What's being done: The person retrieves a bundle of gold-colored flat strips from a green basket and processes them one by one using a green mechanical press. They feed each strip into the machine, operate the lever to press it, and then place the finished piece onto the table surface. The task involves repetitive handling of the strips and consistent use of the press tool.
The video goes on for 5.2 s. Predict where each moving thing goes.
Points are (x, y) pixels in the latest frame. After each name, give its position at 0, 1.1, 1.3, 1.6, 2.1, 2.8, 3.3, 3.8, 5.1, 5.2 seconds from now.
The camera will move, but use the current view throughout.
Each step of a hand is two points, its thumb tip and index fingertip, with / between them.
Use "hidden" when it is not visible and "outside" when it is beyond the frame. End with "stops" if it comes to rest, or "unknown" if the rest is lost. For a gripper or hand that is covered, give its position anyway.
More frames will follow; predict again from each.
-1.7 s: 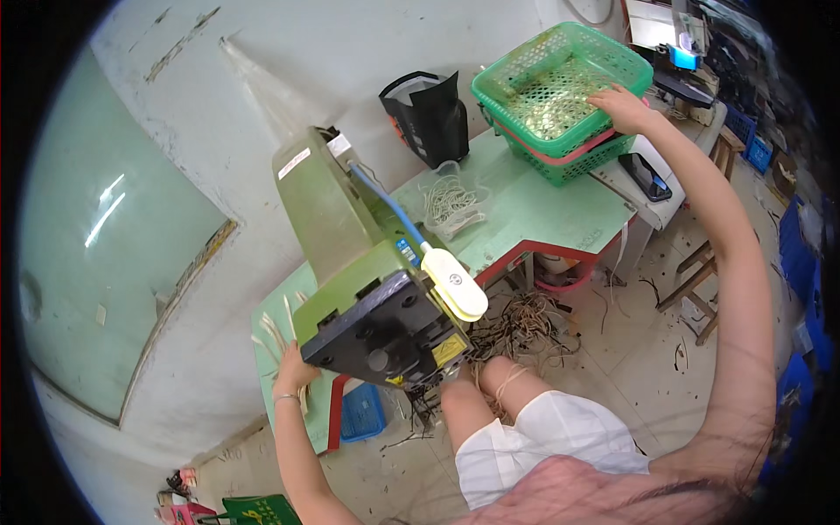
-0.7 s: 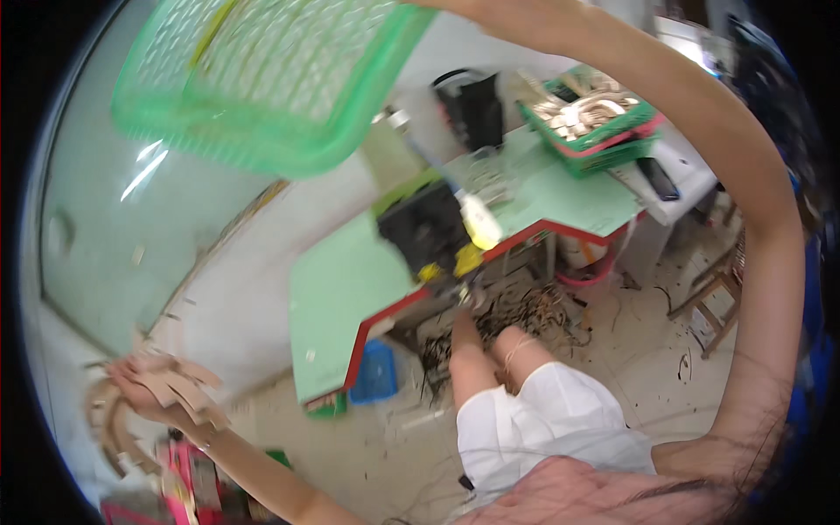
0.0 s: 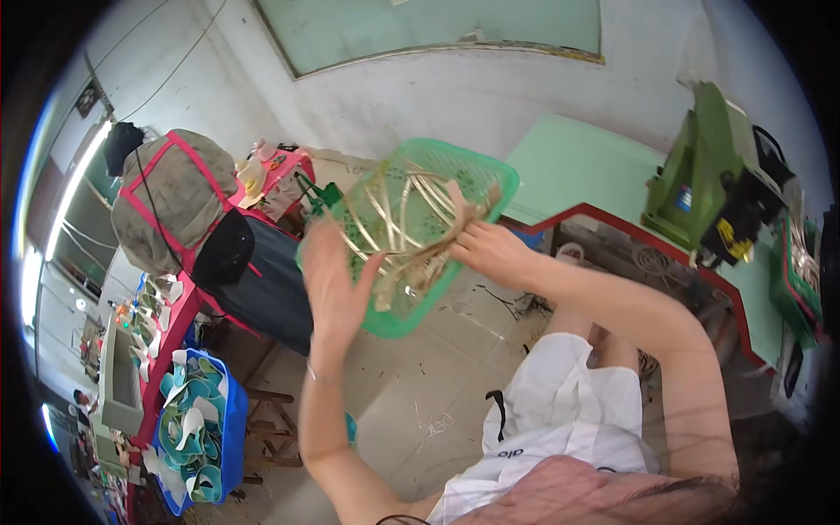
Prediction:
green plastic basket: (409, 236) (451, 217) stops
small bunch of gold strips: (415, 236) (454, 199) (454, 199) (454, 199) hidden hidden hidden hidden hidden hidden
large bundle of gold strips: (801, 256) (801, 256) (801, 256) (801, 256) (801, 256) (801, 260) hidden hidden (614, 324) (608, 345)
left hand: (377, 261)/(339, 219) (418, 232)/(422, 241) (457, 272)/(458, 278) (490, 337)/(488, 336) (571, 325)/(570, 320) (587, 314)/(586, 308) (606, 321)/(607, 314) (782, 363)/(809, 313) (603, 315)/(600, 336) (598, 338)/(588, 349)
right hand: (472, 258)/(461, 252) (489, 227)/(494, 198) (500, 220)/(503, 197) (601, 328)/(596, 314) (812, 275)/(816, 247) (800, 297)/(801, 275) unknown

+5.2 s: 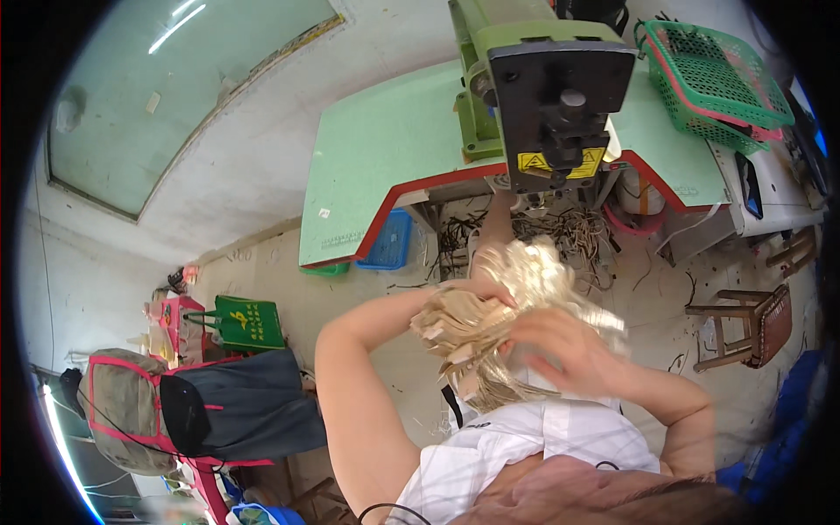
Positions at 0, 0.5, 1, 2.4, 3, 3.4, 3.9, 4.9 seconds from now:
large bundle of gold strips: (507, 319) (524, 328) (519, 329) (515, 319) (547, 307) stops
Y-shaped gold strip: hidden hidden hidden (552, 263) (574, 270) (572, 219) (565, 222) (539, 230)
left hand: (501, 303)/(501, 315) (495, 329)/(491, 312) (494, 346)/(487, 314) (508, 350)/(485, 318) (541, 295)/(535, 284) (544, 241)/(559, 257) (528, 236)/(543, 254) (556, 248)/(565, 240)
right hand: (526, 367)/(517, 340) (522, 335)/(523, 316) (512, 344)/(515, 332) (550, 275)/(545, 275) (587, 279)/(587, 269) (597, 213)/(600, 197) (580, 197)/(568, 183) (571, 215)/(558, 191)

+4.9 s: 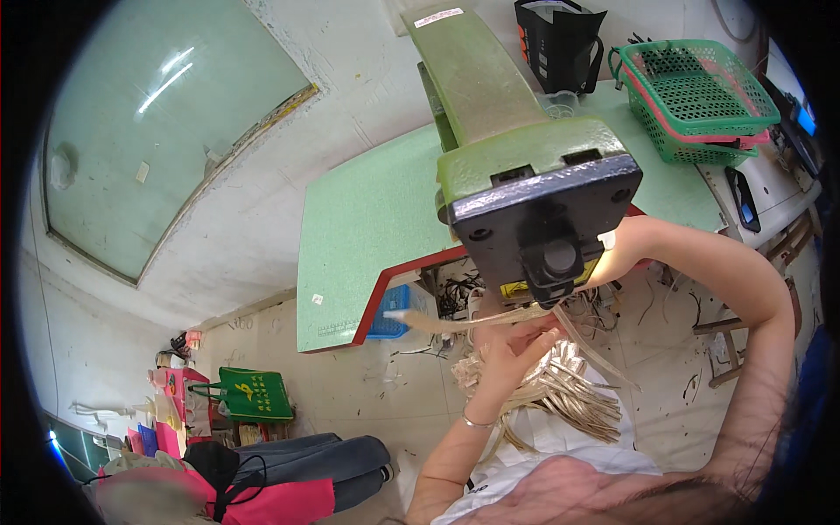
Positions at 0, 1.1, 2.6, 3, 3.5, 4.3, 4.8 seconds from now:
Y-shaped gold strip: (532, 314) (530, 314) (554, 324) (574, 299) (527, 315) (538, 310) (511, 324)
left hand: (551, 330)/(559, 317) (518, 320)/(531, 321) (535, 340)/(543, 333) (540, 316)/(553, 334) (492, 336)/(504, 334) (507, 333)/(519, 343) (468, 354)/(485, 364)
right hand: (564, 297)/(548, 270) (579, 271)/(573, 260) (572, 333)/(557, 317) (591, 301)/(600, 324) (545, 312)/(544, 304) (602, 232)/(608, 289) (567, 300)/(578, 317)

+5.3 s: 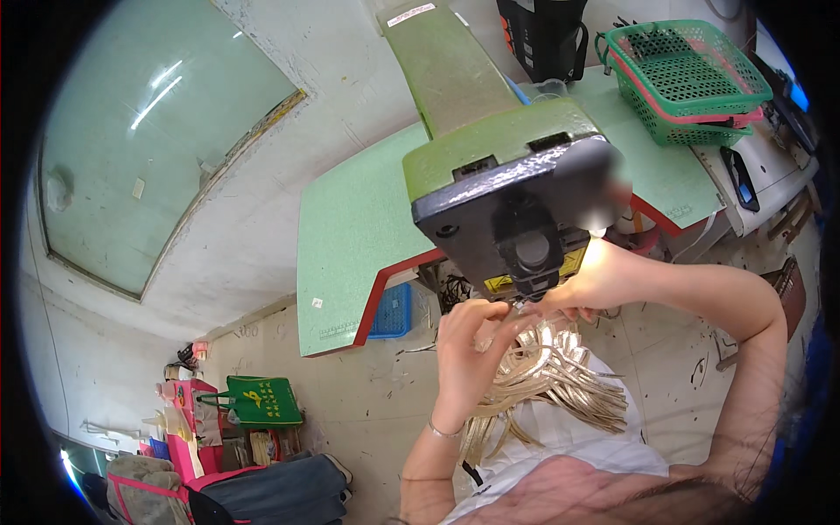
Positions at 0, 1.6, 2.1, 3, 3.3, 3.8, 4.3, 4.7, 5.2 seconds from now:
large bundle of gold strips: (546, 378) (546, 378) (520, 380) (540, 387) stops
Y-shaped gold strip: (522, 310) (354, 246) stops
Y-shaped gold strip: hidden hidden (539, 364) (560, 294) (532, 306) (516, 306) (511, 307) (511, 312) (536, 340)
left hand: (505, 318)/(496, 310) (469, 346)/(467, 321) (542, 389)/(535, 361) (528, 314)/(541, 319) (489, 319)/(502, 326) (418, 298)/(432, 306) (555, 306)/(565, 297) (504, 320)/(515, 331) (527, 342)/(534, 336)
right hand: (537, 310)/(544, 302) (507, 392)/(506, 382) (551, 369)/(546, 382) (572, 286)/(583, 266) (561, 291)/(538, 264) (571, 286)/(567, 264) (551, 296)/(532, 273) (545, 293)/(527, 271) (557, 354)/(533, 331)

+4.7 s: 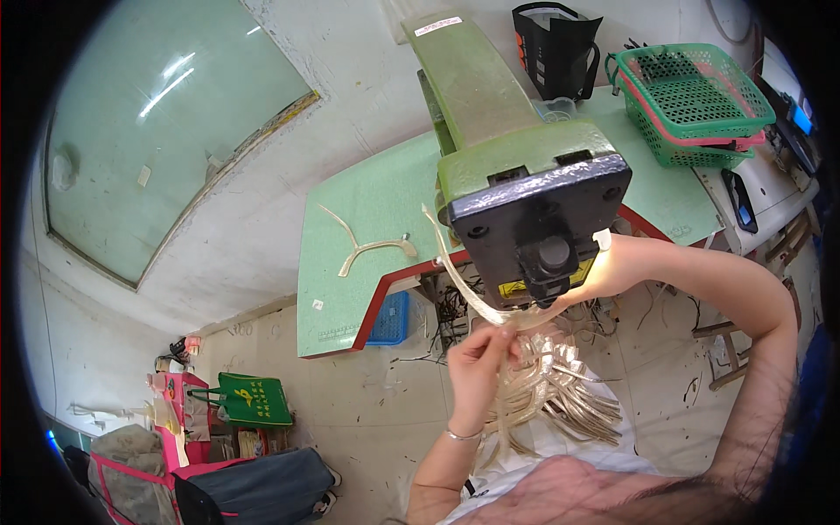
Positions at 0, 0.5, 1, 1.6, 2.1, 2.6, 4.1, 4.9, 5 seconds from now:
Y-shaped gold strip: (514, 320) (537, 349) (568, 298) (522, 315) (544, 305) (511, 323) (362, 239) (369, 244) (369, 244)
left hand: (506, 328)/(516, 340) (527, 351)/(534, 346) (539, 317)/(552, 332) (503, 321)/(500, 316) (510, 328)/(518, 340) (475, 354)/(489, 364) (377, 218)/(368, 231) (475, 449)/(458, 444) (474, 449)/(463, 445)
right hand: (548, 303)/(531, 281) (557, 363)/(534, 340) (589, 301)/(587, 318) (541, 310)/(538, 295) (592, 269)/(604, 292) (568, 296)/(584, 313) (526, 398)/(523, 391) (498, 439)/(496, 433) (501, 445)/(501, 441)

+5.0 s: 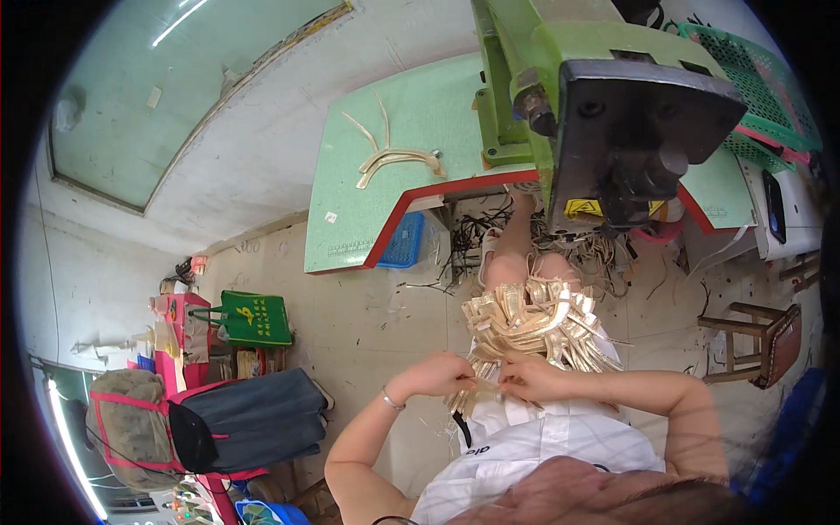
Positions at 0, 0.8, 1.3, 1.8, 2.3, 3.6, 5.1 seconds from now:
Y-shaped gold strip: (487, 385) (599, 251) (596, 252) (556, 251) (549, 250) (611, 248) (558, 253)
left hand: (477, 389)/(465, 383) (564, 258)/(574, 286) (558, 260)/(569, 285) (459, 222)/(477, 228) (590, 262)/(600, 253) (585, 264)/(591, 268) (519, 276)/(529, 289)
right hand: (505, 389)/(505, 385) (619, 238)/(629, 220) (617, 230)/(612, 210) (624, 238)/(632, 219) (597, 252)/(578, 216) (629, 253)/(622, 260) (620, 210)/(627, 243)

